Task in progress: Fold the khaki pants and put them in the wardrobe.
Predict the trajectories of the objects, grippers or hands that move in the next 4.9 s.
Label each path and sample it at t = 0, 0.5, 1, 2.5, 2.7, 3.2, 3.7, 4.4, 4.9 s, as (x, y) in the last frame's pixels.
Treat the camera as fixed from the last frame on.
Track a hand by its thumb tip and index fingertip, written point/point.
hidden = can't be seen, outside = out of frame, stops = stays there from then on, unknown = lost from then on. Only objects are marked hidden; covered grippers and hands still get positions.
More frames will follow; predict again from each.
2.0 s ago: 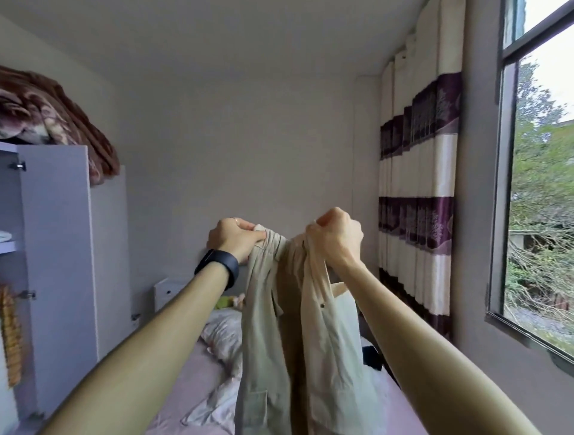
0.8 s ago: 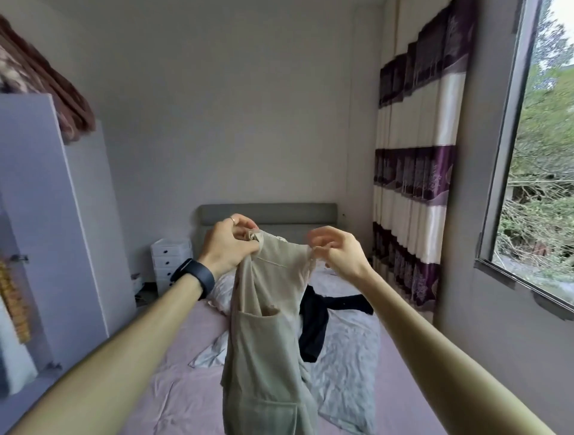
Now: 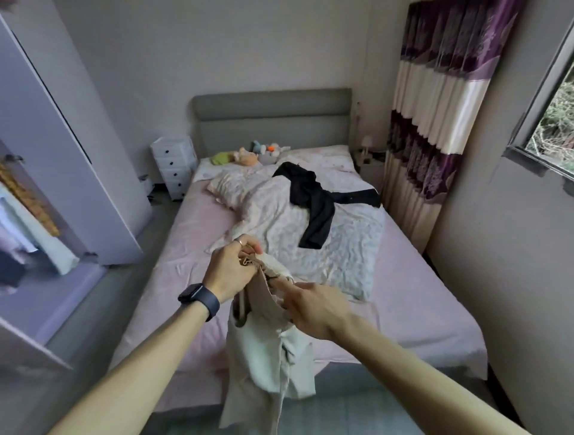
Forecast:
khaki cargo pants: (263, 350) (267, 359) (271, 353) (296, 313) (297, 310) (291, 312) (269, 264) (265, 246) (270, 263)
left hand: (251, 266)/(261, 251) (247, 278)/(251, 270) (253, 267)/(257, 260) (254, 221)/(257, 201) (247, 219)/(259, 199) (247, 220)/(244, 219) (233, 198)/(229, 199) (246, 210)/(247, 211) (258, 237)/(257, 230)
right hand: (287, 303)/(269, 277) (311, 306)/(299, 296) (321, 305)/(306, 297) (314, 238)/(326, 228) (307, 231)/(322, 217) (309, 225)/(315, 216) (271, 194)/(282, 200) (272, 207)/(273, 210) (268, 238)/(273, 228)

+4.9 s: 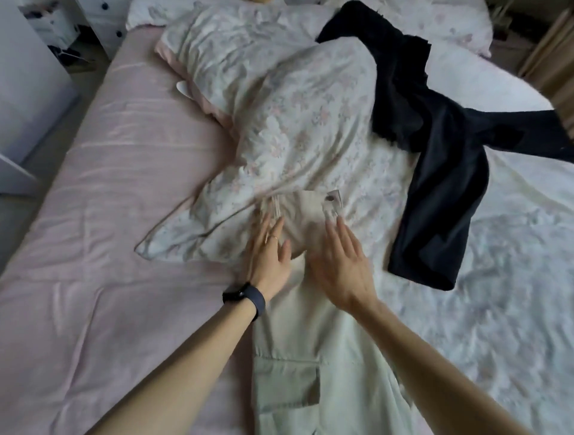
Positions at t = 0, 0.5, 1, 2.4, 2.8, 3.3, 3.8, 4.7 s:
khaki cargo pants: (318, 350) (335, 424) outside outside hidden hidden hidden outside
left hand: (285, 242)/(281, 217) outside outside outside unknown
right hand: (314, 254)/(331, 221) outside outside outside unknown

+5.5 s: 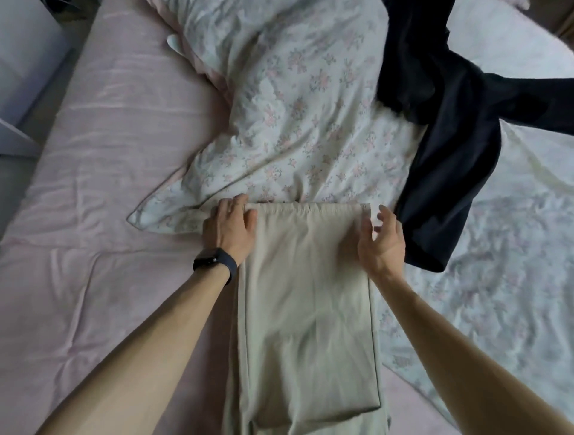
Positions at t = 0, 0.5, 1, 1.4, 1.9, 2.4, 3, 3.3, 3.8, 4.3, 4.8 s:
khaki cargo pants: (308, 318) (309, 326) (307, 326) (306, 331) (305, 326) (312, 393) outside outside (307, 418) (308, 414) (307, 404)
left hand: (251, 212)/(247, 203) (285, 267)/(286, 237) outside/(298, 400) (247, 432)/(243, 385) outside/(283, 427) outside outside outside/(249, 431) (250, 369)/(248, 329) (301, 410)/(295, 365) (300, 395)/(293, 354)
right hand: (366, 217)/(378, 210) (325, 247)/(333, 221) outside/(309, 401) (361, 428)/(370, 385) outside outside outside outside/(364, 434) (346, 341)/(354, 336) (317, 401)/(325, 359) (314, 388)/(323, 350)

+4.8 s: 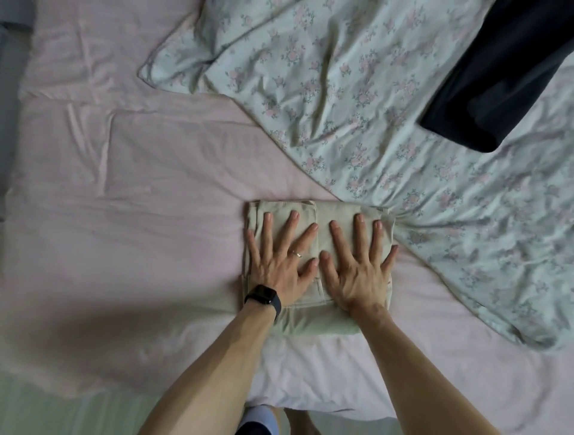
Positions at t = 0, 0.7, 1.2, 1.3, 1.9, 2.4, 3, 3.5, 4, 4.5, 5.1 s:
khaki cargo pants: (318, 266) (315, 273) (318, 275) (317, 274) (288, 305) hidden hidden hidden hidden hidden hidden
left hand: (313, 260)/(310, 224) (301, 274)/(269, 236) (306, 277)/(278, 237) (305, 275)/(278, 236) (269, 307)/(230, 257) unknown
right hand: (327, 254)/(340, 224) (327, 281)/(362, 249) (329, 280)/(361, 248) (328, 279)/(357, 247) (316, 306)/(331, 260) unknown

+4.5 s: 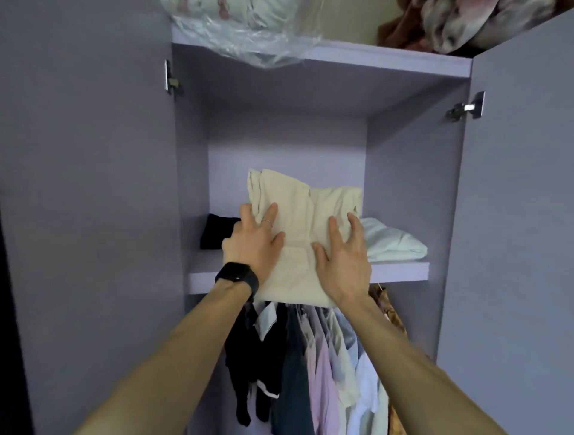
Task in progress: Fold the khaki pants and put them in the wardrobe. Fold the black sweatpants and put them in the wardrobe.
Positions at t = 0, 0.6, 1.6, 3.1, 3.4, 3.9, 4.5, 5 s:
khaki cargo pants: (300, 240) (240, 237) (235, 255) hidden hidden hidden hidden hidden
left hand: (282, 232)/(271, 204) (222, 228)/(221, 218) (239, 240)/(232, 232) unknown
right hand: (317, 242)/(333, 218) (251, 231)/(259, 221) (243, 241)/(253, 233) outside unknown

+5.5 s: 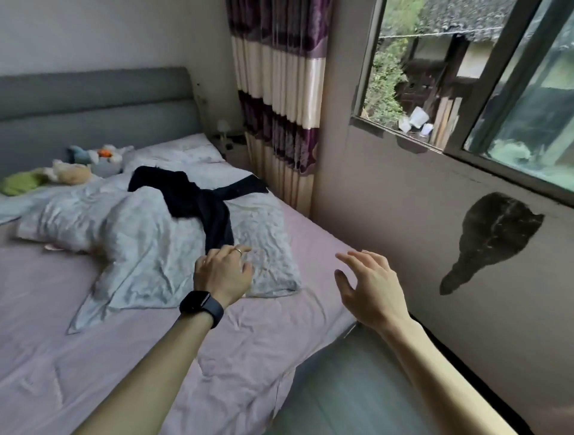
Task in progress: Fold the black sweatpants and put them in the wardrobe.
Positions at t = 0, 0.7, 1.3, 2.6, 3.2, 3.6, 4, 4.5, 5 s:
black sweatpants: (199, 203) (199, 203) (207, 208) (262, 224) (258, 243) (282, 250) (296, 268) (298, 270) (299, 239)
left hand: (247, 261)/(248, 247) (222, 225)/(220, 222) (225, 252)/(219, 245) (263, 227)/(264, 225) (246, 260)/(242, 261) (274, 265)/(257, 249) (283, 286)/(266, 287) (291, 282)/(285, 288) (305, 193)/(300, 191)
right hand: (339, 276)/(339, 259) (264, 209)/(262, 204) (257, 245)/(254, 237) (305, 252)/(296, 249) (283, 243)/(278, 241) (327, 240)/(322, 237) (343, 273)/(356, 268) (327, 304)/(327, 291) (313, 221)/(313, 223)

